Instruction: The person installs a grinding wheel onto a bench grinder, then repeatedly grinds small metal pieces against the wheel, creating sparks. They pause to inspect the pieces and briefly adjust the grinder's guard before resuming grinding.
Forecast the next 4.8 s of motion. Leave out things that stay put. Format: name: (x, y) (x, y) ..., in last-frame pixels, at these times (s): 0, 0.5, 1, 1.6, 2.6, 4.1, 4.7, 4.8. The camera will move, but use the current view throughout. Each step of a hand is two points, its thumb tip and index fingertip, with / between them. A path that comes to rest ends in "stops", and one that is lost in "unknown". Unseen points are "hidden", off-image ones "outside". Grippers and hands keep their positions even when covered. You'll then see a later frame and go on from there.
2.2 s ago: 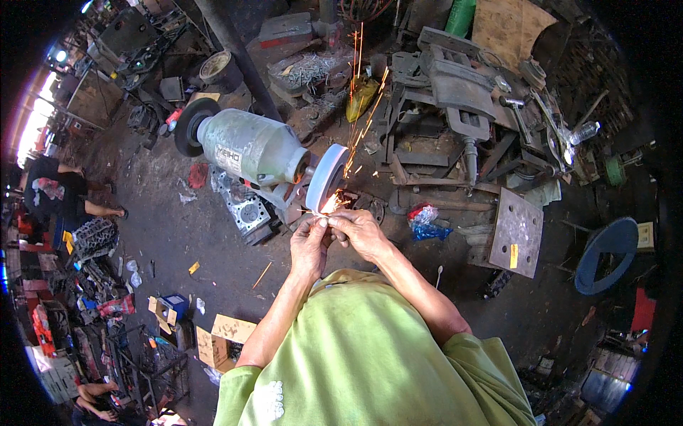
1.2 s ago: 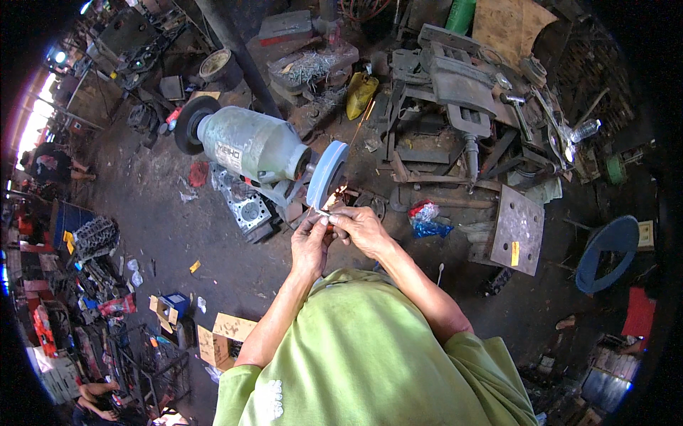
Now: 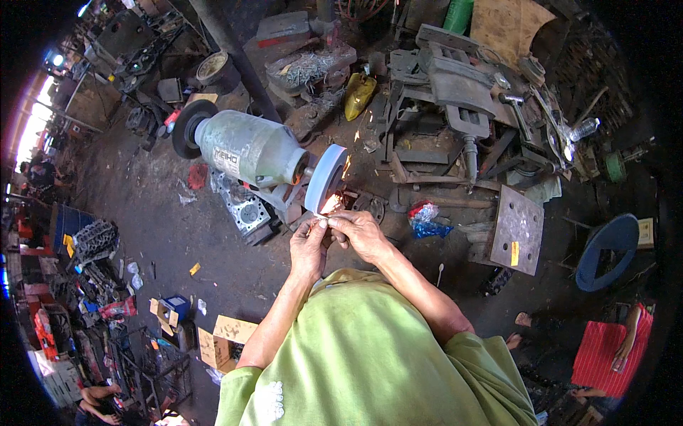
right hand: (331, 222)/(324, 222) (333, 221)/(326, 225) (333, 222)/(325, 223) (336, 229)/(330, 235) (332, 223)/(323, 222) stops

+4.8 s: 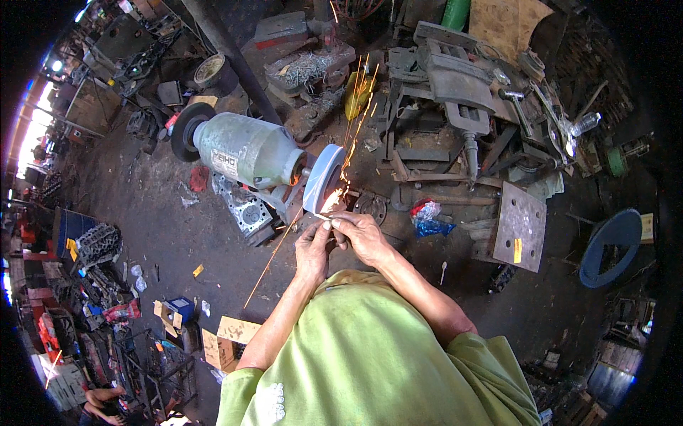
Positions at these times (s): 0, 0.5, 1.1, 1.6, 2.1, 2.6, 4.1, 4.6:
small metal rod: (323, 217) (322, 217) (323, 217) (323, 217) (324, 218) (317, 243) hidden hidden
left hand: (326, 224)/(335, 223) (326, 223)/(335, 222) (326, 223)/(335, 223) (326, 223)/(334, 222) (328, 224)/(337, 223) (318, 250)/(326, 244) (216, 67)/(217, 62) (232, 73)/(234, 70)
right hand: (334, 222)/(324, 222) (333, 220)/(324, 221) (334, 222)/(324, 222) (334, 222)/(324, 220) (336, 223)/(327, 225) (325, 251)/(319, 252) (337, 317)/(338, 318) (308, 338)/(307, 342)

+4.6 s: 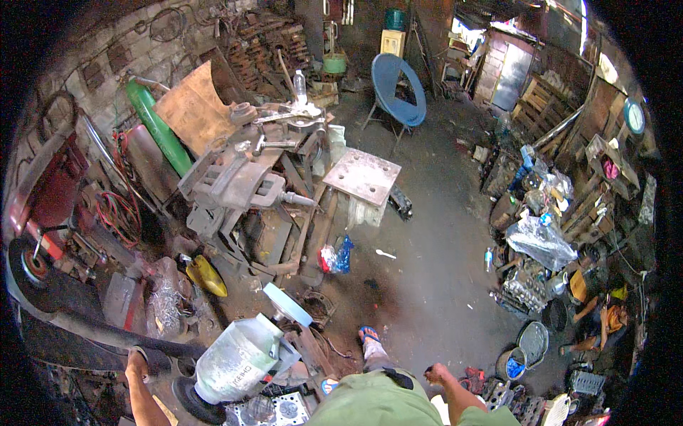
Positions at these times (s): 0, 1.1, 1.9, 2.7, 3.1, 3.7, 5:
left hand: (145, 360)/(143, 357) (346, 406)/(353, 411) (339, 328)/(338, 327) (323, 326)/(324, 321) stops
right hand: (424, 374)/(427, 376) (340, 302)/(338, 300) (347, 326)/(342, 324) (324, 317)/(327, 322) stops

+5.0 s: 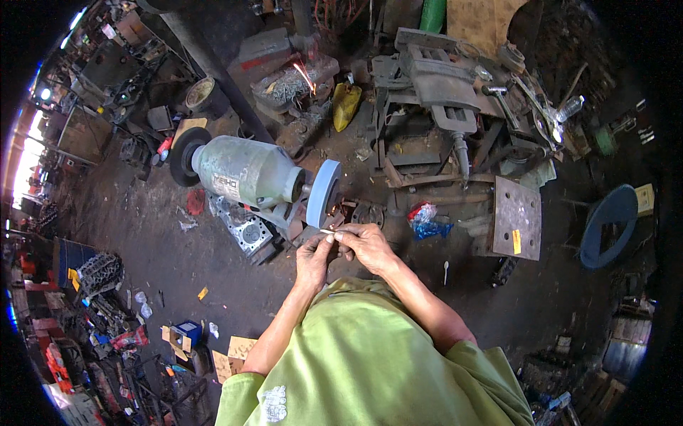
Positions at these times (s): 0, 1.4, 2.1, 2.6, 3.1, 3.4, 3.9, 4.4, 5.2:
small metal rod: (329, 231) (326, 230) (325, 231) (325, 231) (343, 241) (338, 242) (330, 234) (327, 229) (327, 230)
left hand: (330, 236)/(338, 237) (328, 235)/(336, 237) (328, 235)/(336, 238) (327, 235)/(335, 240) (343, 248)/(348, 245) (339, 250)/(346, 249) (330, 242)/(339, 243) (329, 235)/(337, 236) (328, 235)/(337, 236)
right hand: (337, 235)/(331, 238) (335, 234)/(328, 236) (336, 234)/(330, 237) (334, 234)/(327, 236) (347, 249)/(339, 248) (342, 248)/(337, 250) (338, 242)/(335, 248) (336, 236)/(329, 235) (336, 236)/(327, 233)

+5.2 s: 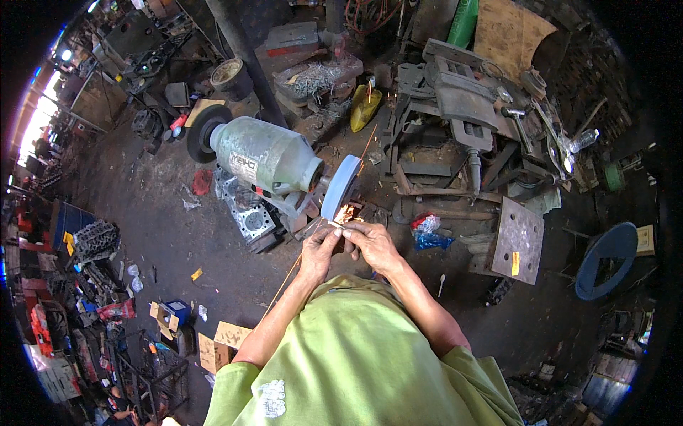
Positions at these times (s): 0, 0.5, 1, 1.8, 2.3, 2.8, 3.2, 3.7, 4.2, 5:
small metal rod: (336, 225) (337, 224) (336, 224) (336, 224) (344, 242) (321, 260) (337, 255) (380, 276) hidden hidden
left hand: (337, 230)/(345, 233) (339, 231)/(346, 234) (337, 230)/(344, 233) (340, 231)/(348, 234) (344, 247)/(349, 251) (311, 271)/(313, 268) (278, 277)/(279, 274) (171, 176)/(174, 182) (246, 81)/(242, 77) (246, 84)/(249, 81)
right hand: (345, 232)/(336, 228) (346, 231)/(337, 230) (347, 231)/(337, 230) (347, 231)/(339, 231) (348, 248)/(343, 249) (326, 268)/(322, 266) (340, 263)/(337, 261) (381, 283)/(381, 284) (356, 326)/(352, 326) (332, 337)/(332, 335)

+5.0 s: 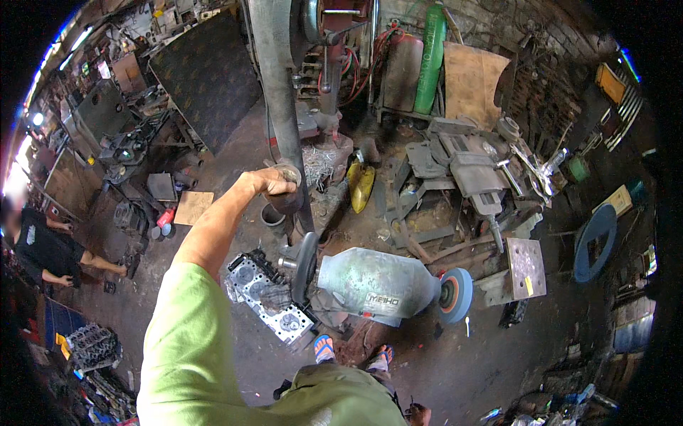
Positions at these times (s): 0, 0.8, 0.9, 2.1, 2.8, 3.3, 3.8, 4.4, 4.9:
left hand: (293, 192)/(289, 186) (269, 187)/(260, 180) (267, 184)/(259, 179) (299, 188)/(290, 183) (295, 206)/(289, 195) (295, 203)/(289, 187) (289, 178)/(284, 170) (269, 190)/(263, 192) (296, 200)/(291, 189)

